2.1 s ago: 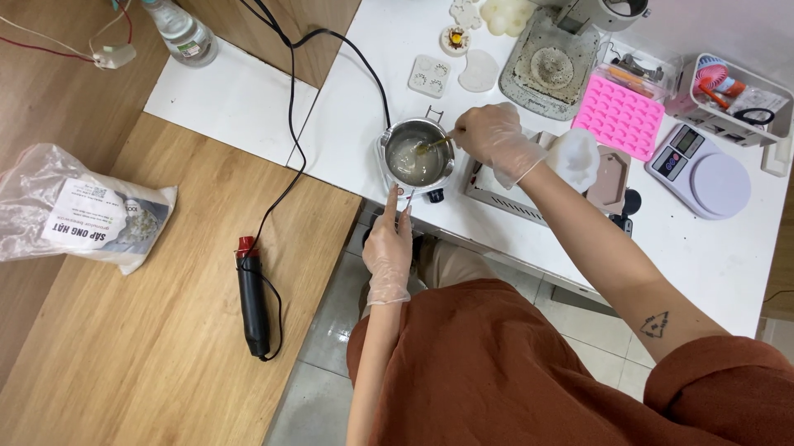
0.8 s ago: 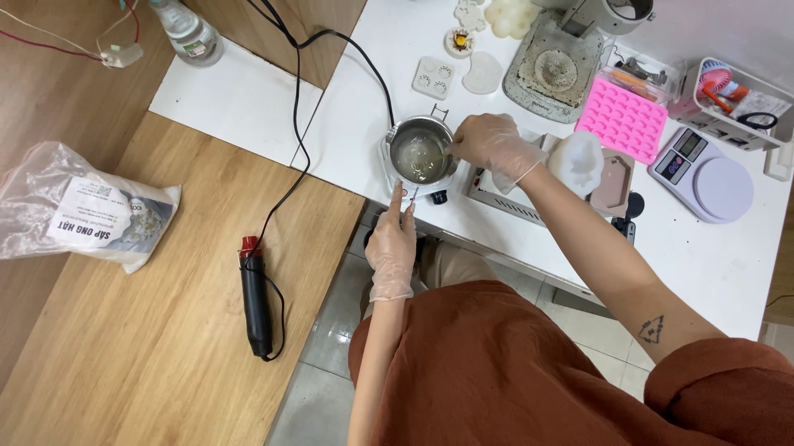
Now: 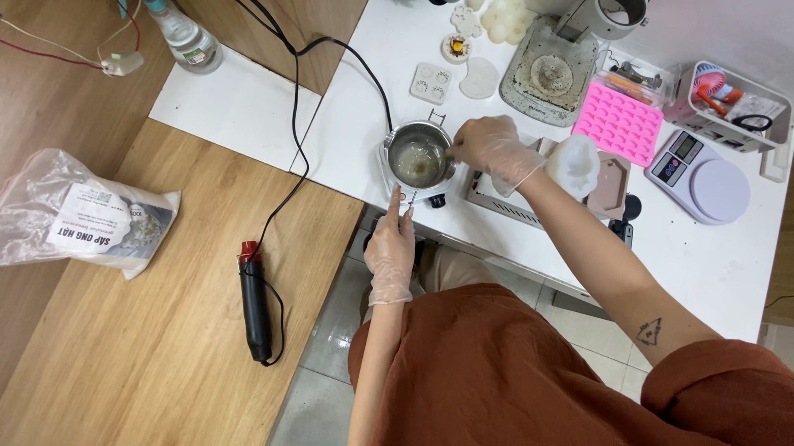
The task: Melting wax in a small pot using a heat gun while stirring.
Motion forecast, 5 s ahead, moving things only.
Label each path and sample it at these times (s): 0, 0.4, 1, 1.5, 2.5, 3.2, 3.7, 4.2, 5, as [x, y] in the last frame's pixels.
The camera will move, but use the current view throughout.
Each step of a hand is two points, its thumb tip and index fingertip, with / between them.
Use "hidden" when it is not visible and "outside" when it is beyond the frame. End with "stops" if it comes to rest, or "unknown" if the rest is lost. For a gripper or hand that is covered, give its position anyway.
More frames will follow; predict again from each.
gold stirring spoon: [438, 157] [436, 145] [435, 140] [439, 151] [433, 167] [428, 164] [437, 142] [436, 151] [436, 158]

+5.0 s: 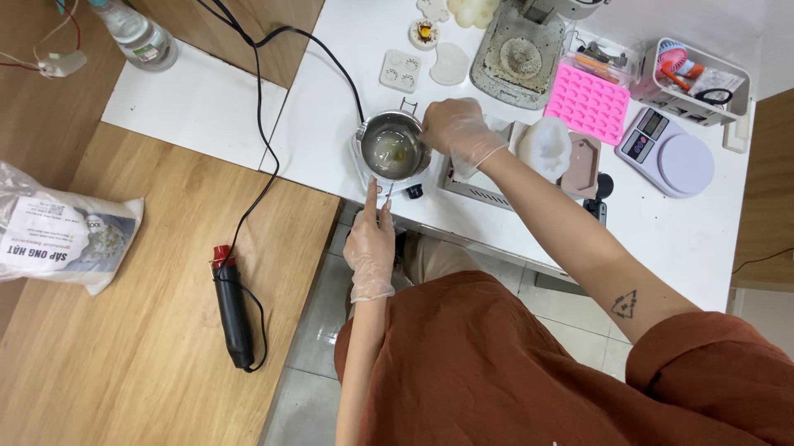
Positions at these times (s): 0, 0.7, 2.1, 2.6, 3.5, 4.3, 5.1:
gold stirring spoon: [412, 146] [417, 147] [410, 129] [415, 127] [415, 144] [410, 128] [405, 139]
right hand: [418, 138]/[432, 138] [428, 127]/[432, 125] [427, 124]/[431, 132] [431, 124]/[438, 132] [428, 114]/[424, 134] [418, 107]/[414, 126] [408, 115]/[410, 135]

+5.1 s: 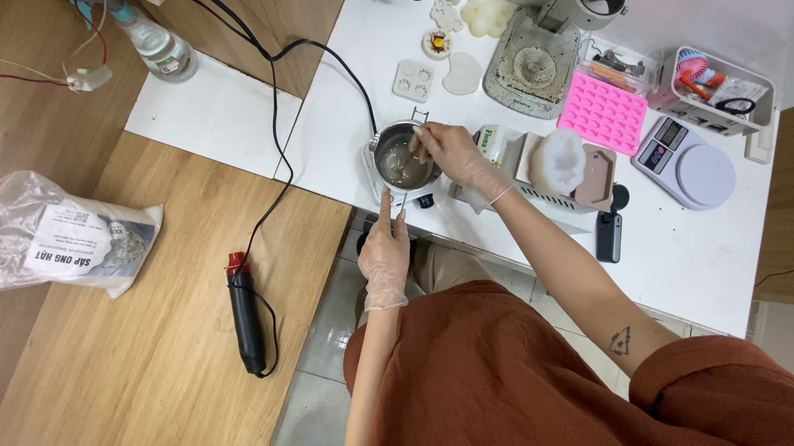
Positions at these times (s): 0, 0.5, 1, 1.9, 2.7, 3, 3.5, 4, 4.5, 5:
left hand: [403, 215]/[385, 187] [404, 216]/[385, 188] [403, 215]/[384, 186] [403, 215]/[384, 186] [404, 216]/[384, 188] [404, 218]/[383, 189] [404, 217]/[383, 189] [404, 217]/[383, 188] [405, 214]/[372, 189] [289, 285]/[272, 288]
right hand: [420, 125]/[422, 143] [421, 123]/[421, 139] [425, 117]/[425, 135] [427, 118]/[428, 138] [424, 114]/[426, 131] [426, 110]/[426, 128] [423, 112]/[425, 131] [423, 111]/[423, 129] [440, 114]/[436, 121] [453, 125]/[450, 126]

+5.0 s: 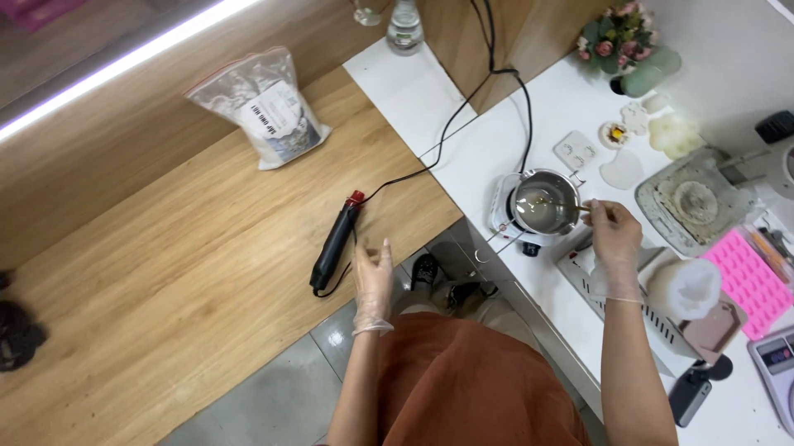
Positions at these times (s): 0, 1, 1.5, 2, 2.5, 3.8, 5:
gold stirring spoon: [567, 207] [590, 231] [590, 231] [576, 220] [568, 213] stops
black heat gun with red nozzle: [336, 240] [428, 222] [528, 222] [550, 180] [558, 170] stops
left hand: [386, 240]/[366, 236] [386, 217]/[424, 215] [512, 245]/[511, 196] [536, 126]/[535, 137] [559, 135]/[548, 137] [568, 135]/[550, 139] [566, 138]/[552, 142]
right hand: [595, 203]/[589, 203] [541, 242]/[561, 204] [528, 215]/[548, 183] [546, 223]/[584, 178] [586, 225]/[594, 226] [582, 225]/[582, 232] [580, 224]/[579, 232]

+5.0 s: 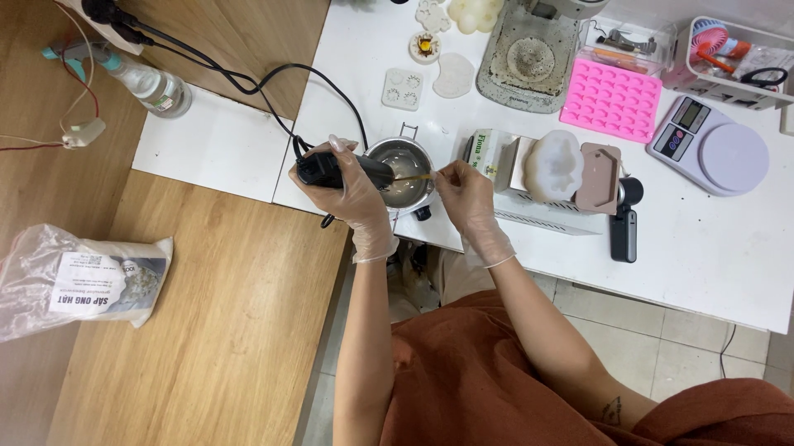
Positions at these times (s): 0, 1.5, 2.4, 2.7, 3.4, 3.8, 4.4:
gold stirring spoon: [414, 177] [398, 189] stops
black heat gun with red nozzle: [350, 171] [446, 197] [441, 195] [446, 186] [440, 182] [436, 179] [428, 153]
left hand: [334, 143]/[329, 153] [495, 235]/[467, 182] [289, 268]/[307, 260] [316, 267]/[331, 259] [337, 270]/[360, 254] [344, 278]/[367, 260] [330, 292]/[342, 288]
right hand: [435, 176]/[440, 180] [445, 217]/[450, 182] [417, 204]/[440, 180] [422, 195]/[447, 172] [415, 191]/[442, 169] [415, 188]/[439, 164] [410, 165]/[420, 152]

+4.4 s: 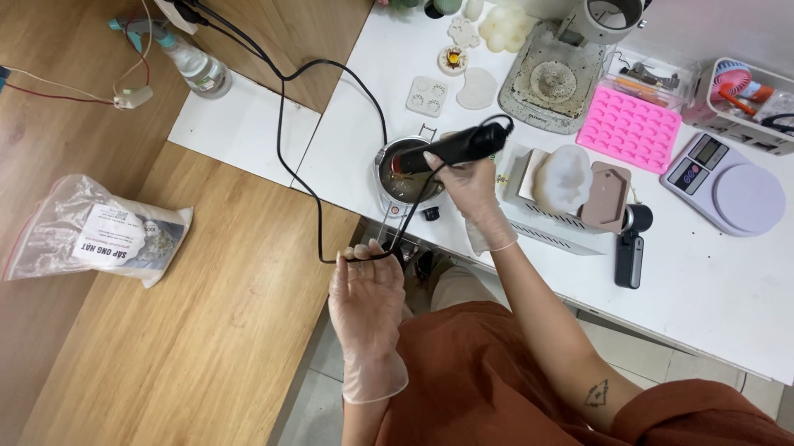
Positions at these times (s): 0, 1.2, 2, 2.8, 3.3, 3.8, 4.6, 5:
black heat gun with red nozzle: [447, 151] [457, 150] [423, 119] [393, 120] [399, 113] [404, 105] [408, 107] [392, 122]
left hand: [338, 259]/[349, 257] [365, 258]/[382, 248] [301, 253]/[309, 232] [379, 242]/[377, 207] [432, 201]/[440, 162] [478, 192]/[451, 160] [427, 191]/[434, 165] [438, 219]/[419, 184]
right hand: [429, 160]/[439, 150] [439, 152]/[451, 151] [413, 149]/[424, 106] [398, 151]/[404, 103] [402, 146]/[413, 99] [406, 139]/[418, 100] [405, 140]/[416, 101] [399, 154]/[405, 116]

